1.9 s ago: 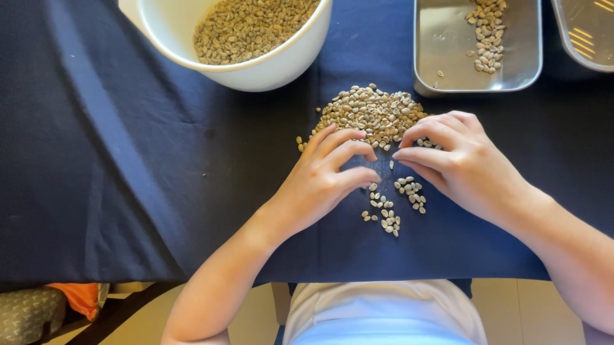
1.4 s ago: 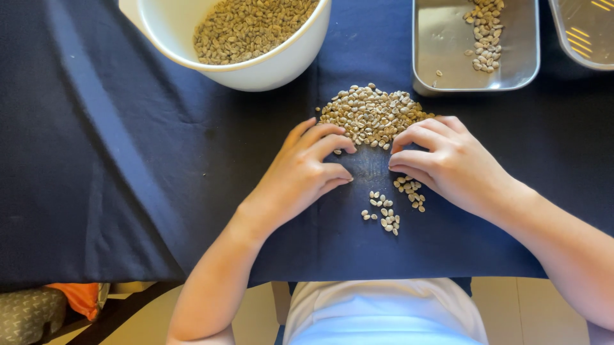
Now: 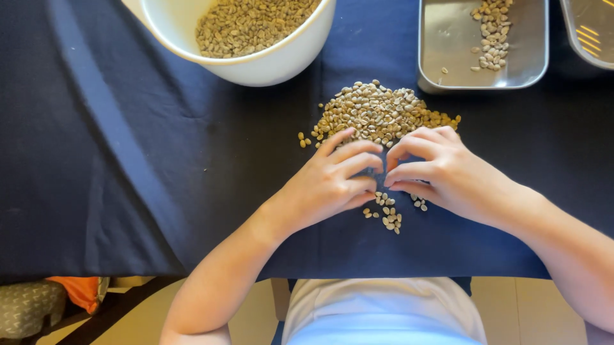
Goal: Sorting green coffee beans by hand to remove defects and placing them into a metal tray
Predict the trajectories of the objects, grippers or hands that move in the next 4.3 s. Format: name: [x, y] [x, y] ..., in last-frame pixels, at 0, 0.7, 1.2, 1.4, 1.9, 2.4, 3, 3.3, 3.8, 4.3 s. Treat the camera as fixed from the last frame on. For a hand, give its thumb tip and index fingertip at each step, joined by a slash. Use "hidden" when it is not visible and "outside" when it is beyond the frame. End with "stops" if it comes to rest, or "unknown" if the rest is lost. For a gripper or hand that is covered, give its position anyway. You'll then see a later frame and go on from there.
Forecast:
left hand: [378, 188]/[367, 188] [374, 193]/[366, 190] [379, 186]/[371, 185] [372, 178]/[369, 173] [369, 183]/[367, 178] [376, 186]/[365, 178] [363, 159]/[360, 156] [368, 164]/[363, 161] [374, 180]/[372, 175] [372, 174]/[368, 171]
right hand: [391, 191]/[389, 185] [381, 196]/[383, 196] [387, 187]/[389, 181] [383, 191]/[385, 189] [378, 189]/[380, 187] [396, 178]/[393, 173] [390, 182]/[389, 176] [383, 186]/[383, 177] [387, 183]/[384, 173] [383, 177]/[386, 172]

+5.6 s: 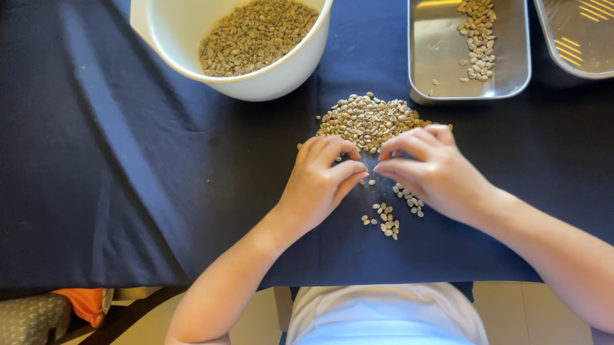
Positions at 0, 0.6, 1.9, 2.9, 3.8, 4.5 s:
small green coffee bean: hidden hidden hidden [377, 180] [443, 55] [443, 55]
left hand: [364, 172]/[360, 170] [350, 185]/[347, 181] [369, 189]/[370, 187] [372, 181]/[371, 180] [381, 184]/[372, 189] [366, 183]/[359, 189]
right hand: [382, 171]/[383, 171] [386, 183]/[387, 186] [381, 191]/[388, 189] [385, 185]/[376, 179] [414, 134]/[410, 132] [384, 209]/[388, 208]

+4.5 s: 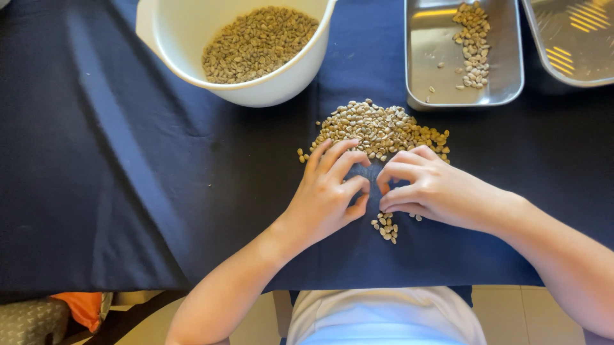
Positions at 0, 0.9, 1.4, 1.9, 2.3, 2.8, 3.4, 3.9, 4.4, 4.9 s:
green coffee bean: hidden hidden hidden hidden [370, 208] [464, 124] [468, 117] [453, 122] hidden hidden
left hand: [366, 188]/[359, 193] [371, 212]/[368, 209] [373, 207]/[361, 210] [363, 173]/[361, 172] [363, 176]/[363, 175] [363, 177]/[365, 178] [364, 180]/[365, 181] [365, 182]/[367, 183] [365, 182]/[367, 183] [378, 201]/[370, 198]
right hand: [384, 213]/[388, 212] [382, 200]/[387, 199] [390, 209]/[392, 197] [391, 200]/[383, 195] [379, 210]/[373, 209] [489, 75]/[485, 81] [476, 125]/[474, 111] [460, 131]/[456, 119] [460, 100]/[463, 88] [422, 192]/[417, 185]

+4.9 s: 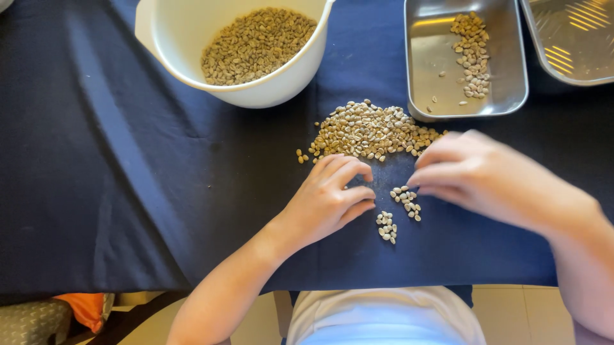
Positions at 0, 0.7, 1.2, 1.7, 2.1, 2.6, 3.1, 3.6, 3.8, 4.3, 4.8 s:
left hand: [377, 200]/[368, 197] [376, 204]/[369, 199] [375, 188]/[371, 189] [382, 204]/[372, 192] [380, 196]/[371, 192] [386, 198]/[391, 201] [355, 198]/[357, 198] [348, 191]/[348, 189] [346, 189]/[344, 191] [379, 190]/[380, 187] [372, 189]/[377, 178]
right hand: [420, 191]/[416, 184] [392, 202]/[392, 197] [384, 193]/[388, 188] [385, 201]/[387, 193] [382, 200]/[391, 193] [397, 174]/[386, 160] [400, 165]/[393, 157] [396, 175]/[392, 166] [408, 176]/[400, 168] [394, 196]/[391, 187] [385, 195]/[389, 191]

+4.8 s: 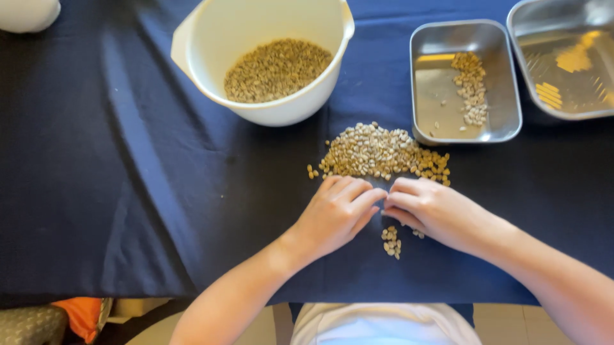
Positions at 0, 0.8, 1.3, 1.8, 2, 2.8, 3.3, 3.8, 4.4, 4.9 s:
left hand: [377, 206]/[382, 195] [380, 207]/[381, 203] [368, 193]/[371, 194] [389, 241]/[383, 232] [388, 239]/[383, 234] [390, 224]/[381, 224] [374, 211]/[370, 209] [376, 216]/[369, 214] [380, 229]/[375, 217] [380, 222]/[374, 220]
right hand: [388, 213]/[392, 209] [409, 204]/[405, 198] [395, 187]/[392, 184] [405, 218]/[400, 213] [391, 236]/[390, 233] [396, 209]/[391, 203] [397, 218]/[385, 215] [397, 208]/[398, 211] [393, 215]/[390, 211] [393, 212]/[392, 207]

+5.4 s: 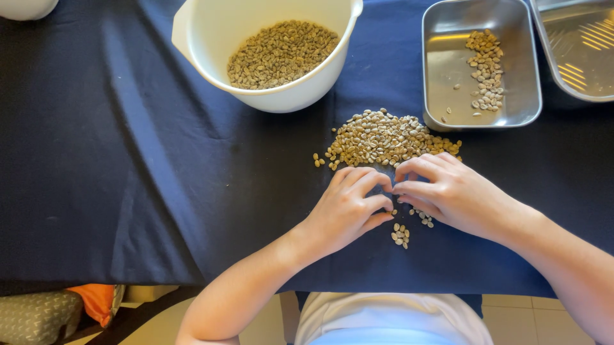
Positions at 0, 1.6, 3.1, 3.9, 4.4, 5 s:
left hand: [392, 215]/[387, 210] [383, 189]/[386, 192] [384, 188]/[382, 190] [385, 187]/[384, 189] [395, 203]/[386, 197] [387, 193]/[386, 189]
right hand: [402, 200]/[403, 196] outside/[477, 338] [400, 224]/[402, 220] [407, 210]/[401, 204] [407, 200]/[401, 195] [400, 225]/[406, 220]

